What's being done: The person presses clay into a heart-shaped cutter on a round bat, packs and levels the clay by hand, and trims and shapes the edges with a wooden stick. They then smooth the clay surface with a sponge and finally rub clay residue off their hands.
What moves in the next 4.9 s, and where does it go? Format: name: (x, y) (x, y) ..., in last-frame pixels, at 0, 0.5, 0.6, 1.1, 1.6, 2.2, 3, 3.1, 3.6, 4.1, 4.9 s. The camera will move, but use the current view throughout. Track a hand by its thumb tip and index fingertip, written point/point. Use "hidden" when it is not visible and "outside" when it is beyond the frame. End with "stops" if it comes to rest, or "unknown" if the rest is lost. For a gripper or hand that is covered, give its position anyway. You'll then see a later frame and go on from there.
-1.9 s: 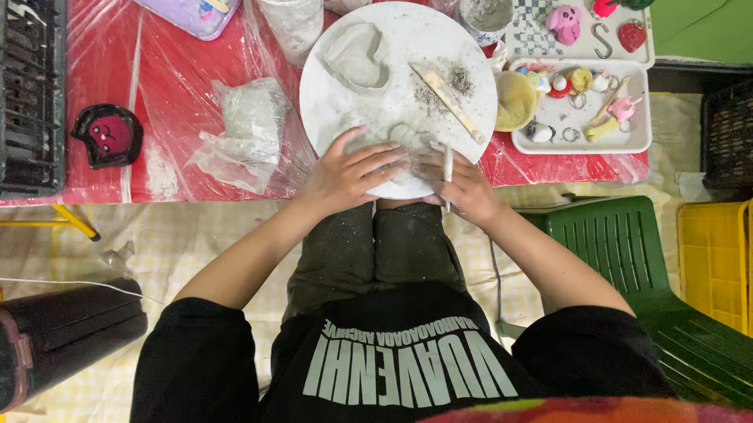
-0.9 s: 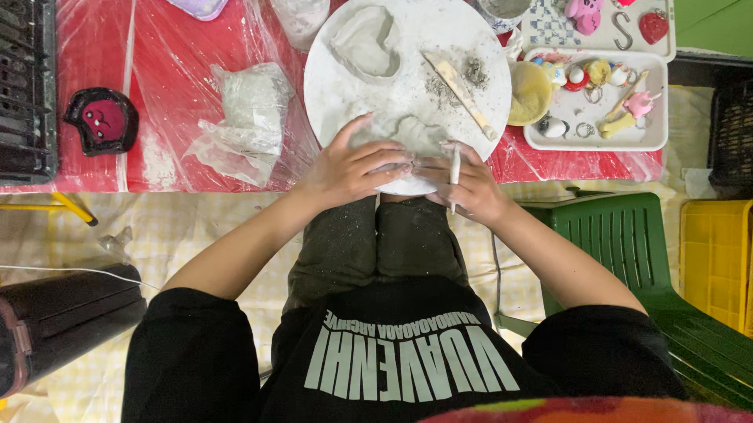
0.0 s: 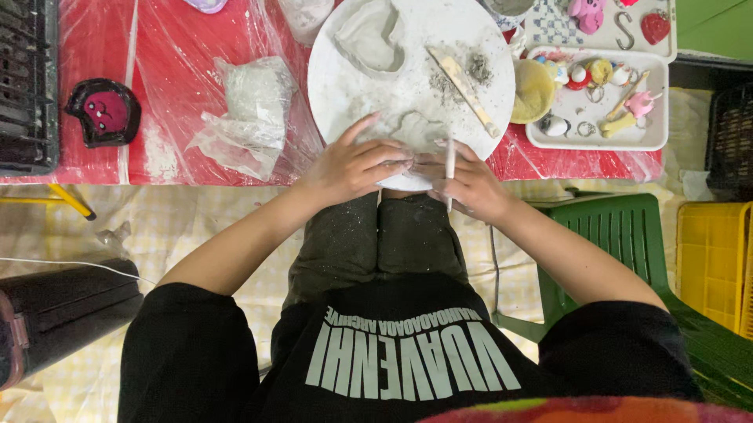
pointed wooden modelling tool: (451, 172) (445, 173) (443, 171) (453, 173) (459, 149) (483, 167) (464, 90) (447, 92) stops
flower-shaped grey clay piece: (420, 134) (420, 134) (420, 134) (420, 134) (420, 134) (420, 134) (420, 134) (420, 134) (406, 142) (411, 142) (418, 144)
left hand: (386, 183)/(406, 165) (390, 182)/(411, 162) (390, 179)/(408, 164) (394, 196)/(401, 164) (405, 195)/(410, 153) (408, 193)/(415, 158) (400, 174)/(394, 121) (396, 162)/(390, 114) (385, 142)/(384, 118) (386, 149)/(386, 120) (391, 151)/(394, 116)
right hand: (429, 194)/(436, 187) (432, 193)/(441, 188) (433, 195)/(441, 189) (422, 205)/(442, 187) (415, 175)/(447, 160) (434, 167)/(471, 153) (490, 121)/(470, 93) (462, 143)/(454, 116) (436, 146)/(433, 130) (450, 138)/(459, 115) (470, 164)/(498, 136)

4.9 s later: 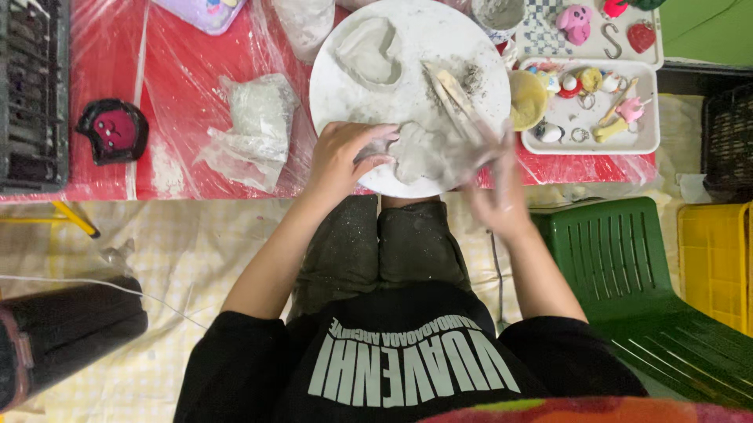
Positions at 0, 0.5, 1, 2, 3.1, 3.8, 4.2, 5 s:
yellow sponge: (526, 100) (523, 96) (582, 100) (462, 129) (422, 150) (405, 162) (421, 147) (449, 162)
left hand: (392, 161)/(393, 128) (384, 154)/(390, 132) (385, 156)/(389, 135) (392, 152)/(385, 112) (393, 167)/(395, 133) (398, 169)/(385, 109) stops
right hand: (469, 172)/(495, 144) (498, 124)/(512, 96) (587, 115)/(623, 86) (484, 115)/(497, 100) (434, 164)/(423, 137) (437, 177)/(416, 154) (449, 168)/(429, 142) (461, 169)/(443, 157)

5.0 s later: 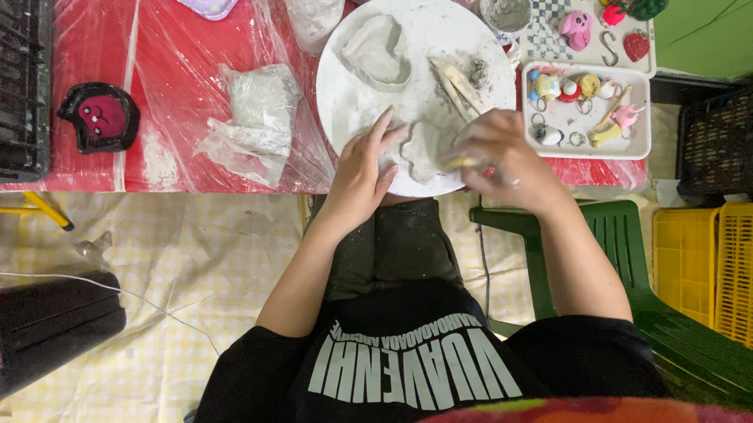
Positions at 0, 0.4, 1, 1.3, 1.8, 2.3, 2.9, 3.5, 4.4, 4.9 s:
yellow sponge: (460, 161) (465, 151) (465, 161) (474, 155) (451, 157) (459, 145) (537, 164) (541, 168) (451, 174) (454, 183)
left hand: (395, 167)/(387, 110) (394, 167)/(393, 113) (420, 202)/(394, 116) (419, 204)/(405, 113) (434, 188)/(438, 95) (438, 187)/(431, 87) (436, 232)/(475, 194) (490, 98)/(512, 84) (429, 201)/(433, 106) (431, 203)/(437, 109)
right hand: (460, 168)/(443, 156) (462, 162)/(445, 146) (462, 178)/(448, 153) (468, 169)/(454, 144) (456, 174)/(447, 151) (460, 165)/(450, 135) (533, 165)/(527, 148) (535, 166)/(534, 152) (450, 195)/(439, 172) (453, 207)/(445, 183)

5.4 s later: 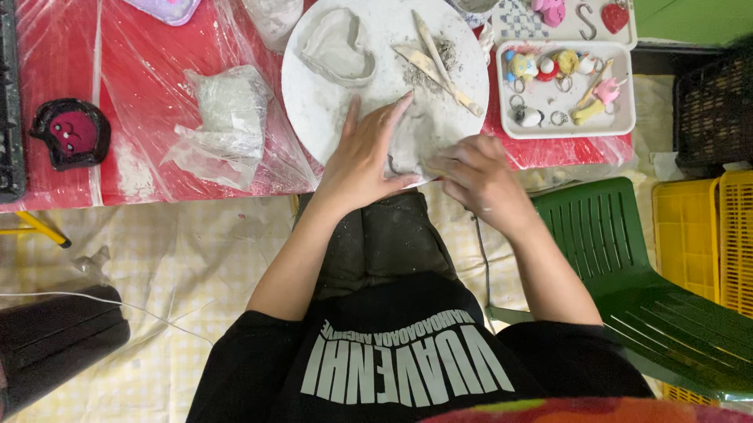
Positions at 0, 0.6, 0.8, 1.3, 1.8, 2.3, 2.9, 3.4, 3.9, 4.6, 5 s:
yellow sponge: (437, 167) (428, 168) (415, 152) (419, 177) (439, 165) (446, 142) (438, 159) (426, 147) (420, 150) (425, 153) (507, 117)
flower-shaped grey clay piece: (415, 142) (415, 142) (415, 142) (415, 142) (415, 142) (415, 142) (415, 142) (415, 142) (415, 142) (411, 137) (432, 128)
left hand: (417, 183)/(406, 95) (406, 187)/(405, 95) (404, 188)/(406, 96) (407, 198)/(400, 93) (408, 182)/(398, 93) (409, 182)/(401, 96) (409, 180)/(399, 95) (406, 183)/(364, 111) (392, 175)/(362, 92) (410, 179)/(372, 105) (409, 153)/(401, 95)
right hand: (443, 184)/(431, 161) (432, 176)/(420, 159) (416, 174)/(407, 155) (428, 194)/(424, 178) (445, 176)/(441, 163) (447, 151)/(449, 137) (441, 167)/(449, 149) (442, 160)/(446, 150) (419, 159)/(428, 144) (438, 170)/(427, 159) (504, 118)/(531, 117)

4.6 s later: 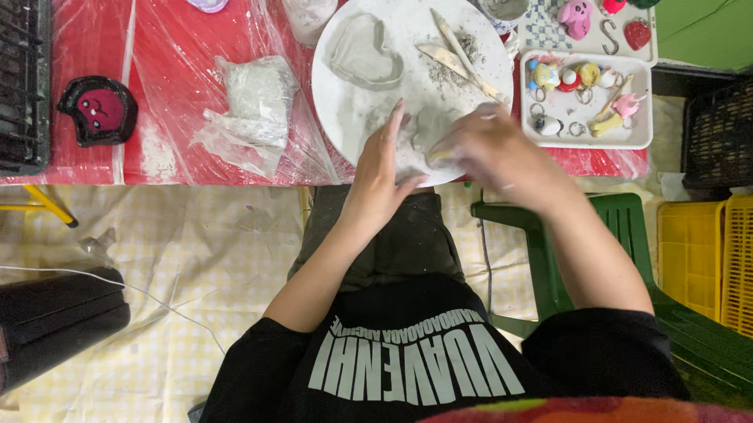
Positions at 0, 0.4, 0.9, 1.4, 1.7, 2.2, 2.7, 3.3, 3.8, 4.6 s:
yellow sponge: (444, 154) (526, 124) (461, 166) (471, 173) (473, 155) (466, 141) (511, 113) (414, 105) (431, 107) (464, 110)
flower-shaped grey clay piece: (433, 136) (452, 129) (446, 130) (454, 125) (464, 110) (467, 99) (464, 111) (431, 140) stops
left hand: (425, 180)/(395, 103) (426, 154)/(423, 96) (421, 152)/(417, 108) (424, 157)/(424, 120) (438, 169)/(436, 117) (450, 168)/(443, 113) (432, 169)/(435, 115) (373, 121)/(360, 58) (369, 120)/(364, 56) (366, 115)/(384, 66)
right hand: (455, 172)/(446, 160) (523, 125)/(551, 126) (460, 174)/(460, 171) (473, 188)/(480, 186) (470, 177)/(467, 155) (471, 160)/(476, 154) (502, 115)/(529, 118) (418, 104)/(418, 97) (438, 110)/(440, 98) (462, 119)/(466, 101)

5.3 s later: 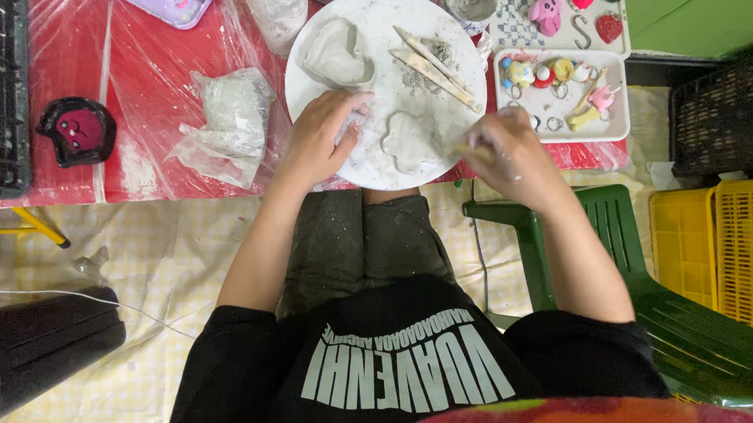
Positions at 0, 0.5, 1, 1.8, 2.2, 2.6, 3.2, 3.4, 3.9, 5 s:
yellow sponge: (474, 152) (450, 132) (445, 135) (506, 44) (456, 24) stops
flower-shaped grey clay piece: (411, 141) (411, 141) (411, 141) (394, 144) (383, 140) stops
left hand: (355, 128)/(368, 94) (358, 130)/(370, 99) (354, 128)/(365, 101) (378, 136)/(383, 101) (343, 143)/(345, 114) (353, 152)/(351, 122) (356, 153)/(353, 122) (373, 177)/(351, 121) (386, 190)/(356, 126) (392, 179)/(349, 118)
right hand: (465, 156)/(478, 145) (460, 141)/(464, 131) (445, 151)/(439, 137) (498, 36)/(525, 34) (436, 133)/(446, 107) (430, 167)/(436, 142) (423, 199)/(432, 185) (420, 207)/(432, 192) (430, 195)/(446, 188) (430, 170)/(467, 148)

